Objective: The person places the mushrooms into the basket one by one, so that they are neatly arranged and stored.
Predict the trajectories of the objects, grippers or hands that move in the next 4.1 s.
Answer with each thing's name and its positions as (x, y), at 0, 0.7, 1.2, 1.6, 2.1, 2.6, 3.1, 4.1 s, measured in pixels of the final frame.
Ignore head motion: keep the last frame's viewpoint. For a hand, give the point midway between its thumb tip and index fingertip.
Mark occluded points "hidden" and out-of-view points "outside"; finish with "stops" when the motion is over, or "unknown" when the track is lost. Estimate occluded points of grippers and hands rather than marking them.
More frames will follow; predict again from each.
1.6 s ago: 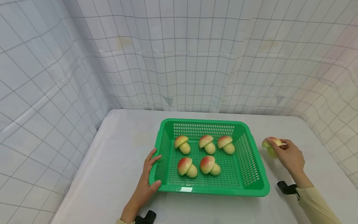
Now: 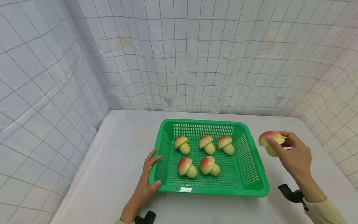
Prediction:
yellow toy mushroom with red cap: (271, 142) (260, 146) (251, 148) (243, 150) (237, 153) (233, 157) (229, 160) (229, 163)
right hand: (267, 137) (253, 142) (243, 145) (233, 148) (226, 152) (221, 155) (218, 159) (219, 160)

